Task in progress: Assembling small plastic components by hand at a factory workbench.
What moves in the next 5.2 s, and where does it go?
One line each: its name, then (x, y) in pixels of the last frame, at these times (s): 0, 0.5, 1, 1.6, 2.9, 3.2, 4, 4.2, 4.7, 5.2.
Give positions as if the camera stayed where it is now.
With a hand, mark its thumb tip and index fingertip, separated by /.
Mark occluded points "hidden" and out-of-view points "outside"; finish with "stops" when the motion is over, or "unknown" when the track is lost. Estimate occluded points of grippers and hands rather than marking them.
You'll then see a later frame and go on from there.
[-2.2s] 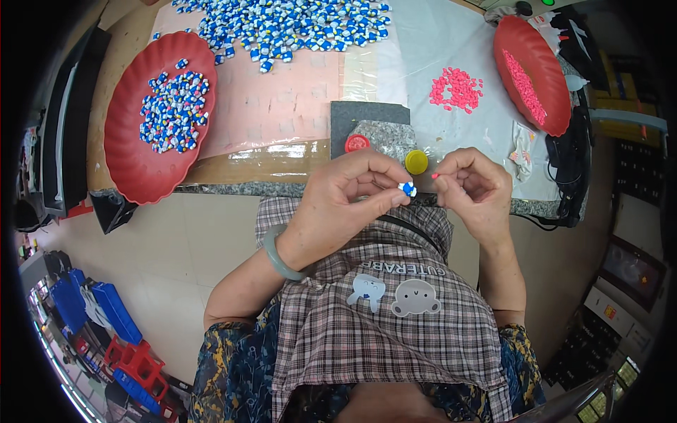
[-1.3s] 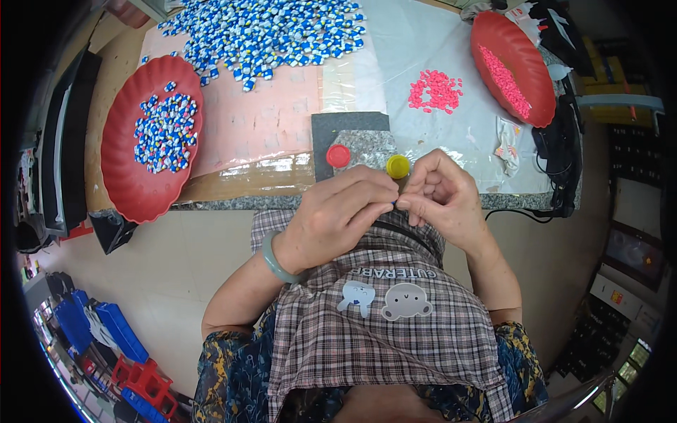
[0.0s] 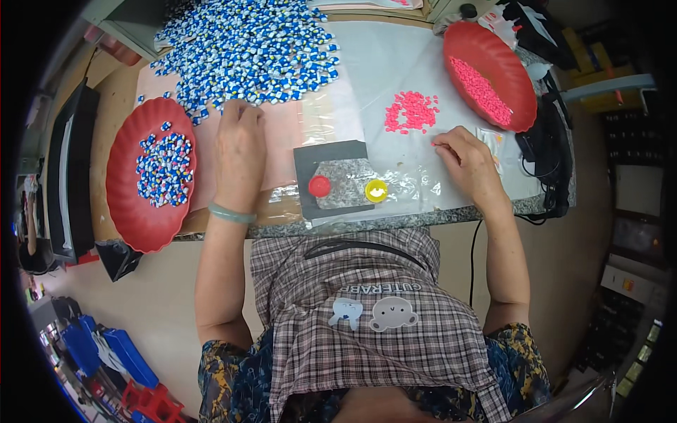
blue and white plastic toy body: hidden (265, 117) (316, 162) (391, 230) (375, 224) (374, 227) (382, 212) (380, 209) (381, 211) (341, 201)
small pink plastic part: (435, 146) (424, 172) (407, 209) (393, 220) hidden (402, 193) (408, 207) (392, 209) (388, 211) (349, 202)
left hand: (259, 118)/(261, 111) (267, 122)/(270, 113) (389, 215)/(395, 210) (389, 223)/(391, 224) (369, 232)/(376, 215) (366, 219)/(377, 215) (376, 221)/(383, 202) (375, 218)/(377, 198) (372, 218)/(377, 202) (329, 206)/(331, 190)
right hand: (443, 147)/(444, 141) (443, 148)/(445, 144) (412, 208)/(413, 201) (399, 222)/(399, 216) (404, 190)/(401, 184) (406, 194)/(406, 189) (411, 206)/(410, 200) (395, 211)/(398, 203) (391, 212)/(396, 202) (403, 198)/(407, 188)

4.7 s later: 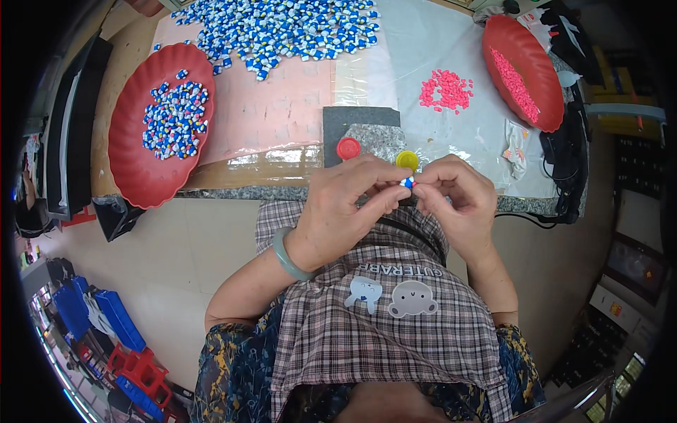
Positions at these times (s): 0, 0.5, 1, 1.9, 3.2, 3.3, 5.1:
blue and white plastic toy body: (407, 183) (367, 166) hidden hidden hidden hidden hidden
small pink plastic part: (415, 184) (376, 169) hidden hidden hidden hidden hidden
blue and white plastic toy body: hidden hidden hidden hidden (407, 183) (406, 184) (389, 187)
small pink plastic part: hidden hidden hidden (461, 126) (426, 192) (425, 193) hidden
left hand: (397, 190)/(404, 173) (354, 170)/(358, 153) (219, 105)/(218, 82) (322, 58)/(331, 55) (414, 191)/(418, 182) (413, 193)/(416, 184) (383, 190)/(396, 174)
right hand: (416, 186)/(424, 175) (428, 173)/(433, 165) (460, 115)/(463, 109) (468, 132)/(469, 124) (431, 190)/(438, 175) (430, 191)/(436, 176) (425, 170)/(428, 161)

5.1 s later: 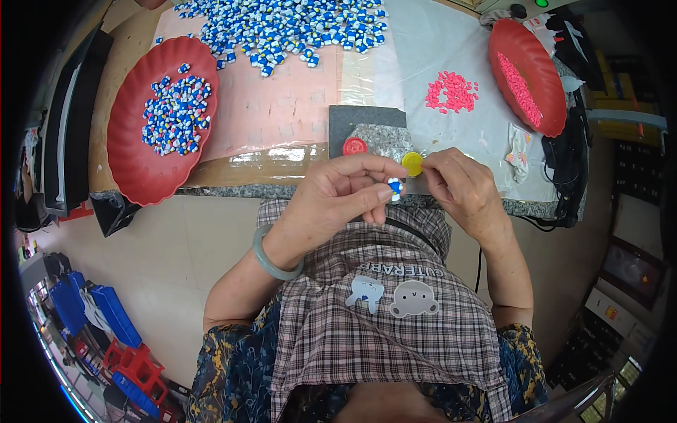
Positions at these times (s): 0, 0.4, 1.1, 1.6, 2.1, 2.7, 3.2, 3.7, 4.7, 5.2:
small pink plastic part: hidden (428, 169) (414, 184) (408, 182) hidden hidden hidden hidden hidden hidden
blue and white plastic toy body: hidden hidden hidden hidden hidden hidden hidden hidden (414, 192) (380, 161)
small pink plastic part: hidden hidden hidden hidden hidden hidden (446, 146) (425, 176) stops
left hand: (388, 192)/(402, 175) (391, 190)/(404, 175) (400, 192)/(408, 176) (385, 180)/(395, 169) (204, 99)/(205, 78) (316, 64)/(319, 58) (326, 77)/(330, 70) (413, 175)/(416, 168) (413, 178)/(416, 177) (370, 145)/(383, 144)
right hand: (429, 171)/(433, 163) (438, 174)/(436, 166) (419, 186)/(422, 180) (423, 178)/(428, 166) (446, 115)/(449, 107) (456, 129)/(455, 124) (449, 150)/(447, 143) (430, 177)/(438, 163) (430, 177)/(436, 171) (430, 168)/(434, 162)

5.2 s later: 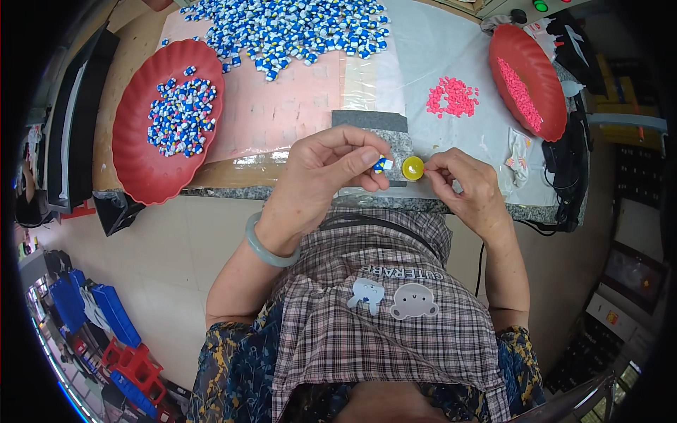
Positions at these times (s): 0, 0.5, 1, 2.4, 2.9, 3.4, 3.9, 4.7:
blue and white plastic toy body: (382, 165) (392, 169) (410, 176) hidden hidden hidden hidden hidden
blue and white plastic toy body: hidden hidden hidden hidden hidden (392, 87) (410, 159) (407, 181)
small pink plastic part: hidden hidden hidden hidden hidden (450, 146) (429, 158) (438, 170)
left hand: (372, 149)/(384, 148) (382, 172)/(391, 155) (405, 186)/(410, 165) (305, 80)/(312, 68) (364, 61)/(366, 59) (395, 91)/(392, 85) (424, 161)/(419, 157) (417, 167)/(421, 166)
right hand: (431, 173)/(434, 166) (435, 172)/(436, 164) (423, 181)/(425, 171) (445, 118)/(449, 115) (450, 130)/(454, 130) (454, 145)/(449, 149) (433, 157)/(431, 157) (436, 172)/(442, 163)

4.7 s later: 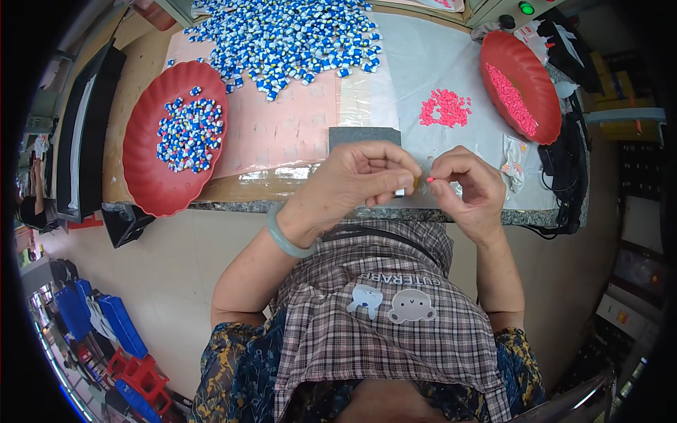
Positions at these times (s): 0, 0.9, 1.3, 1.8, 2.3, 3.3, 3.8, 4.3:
blue and white plastic toy body: (400, 191) (392, 180) (404, 180) (404, 183) (402, 194) hidden hidden hidden
small pink plastic part: (431, 180) (428, 181) (427, 182) (412, 183) hidden hidden hidden hidden
left hand: (409, 178)/(413, 176) (383, 182)/(392, 166) (396, 188)/(401, 169) (398, 189)/(405, 176) (392, 192)/(400, 182) (343, 76)/(347, 70) (345, 76)/(348, 71) (337, 109)/(343, 98)
right hand: (429, 182)/(434, 172) (427, 184)/(426, 177) (428, 187)/(429, 179) (419, 185)/(419, 178) (410, 191)/(421, 177) (436, 139)/(440, 136) (445, 147)/(440, 140) (447, 151)/(448, 145)

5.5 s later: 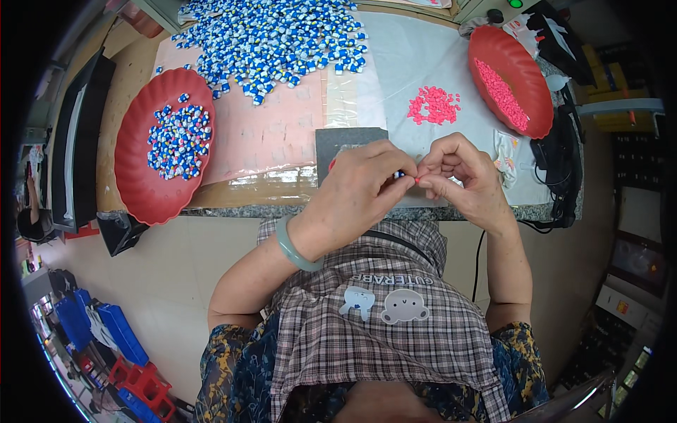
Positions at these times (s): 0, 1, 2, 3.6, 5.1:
blue and white plastic toy body: (400, 174) (409, 183) (385, 177) (393, 190) (308, 148)
small pink plastic part: (417, 180) (425, 177) hidden (422, 177) (315, 150)
left hand: (407, 179)/(411, 171) (404, 179)/(409, 174) (378, 182)/(382, 168) (386, 184)/(393, 176) (299, 156)/(304, 141)
right hand: (422, 179)/(430, 162) (426, 176)/(430, 169) (418, 182)/(419, 175) (423, 181)/(425, 174) (425, 164)/(429, 155)

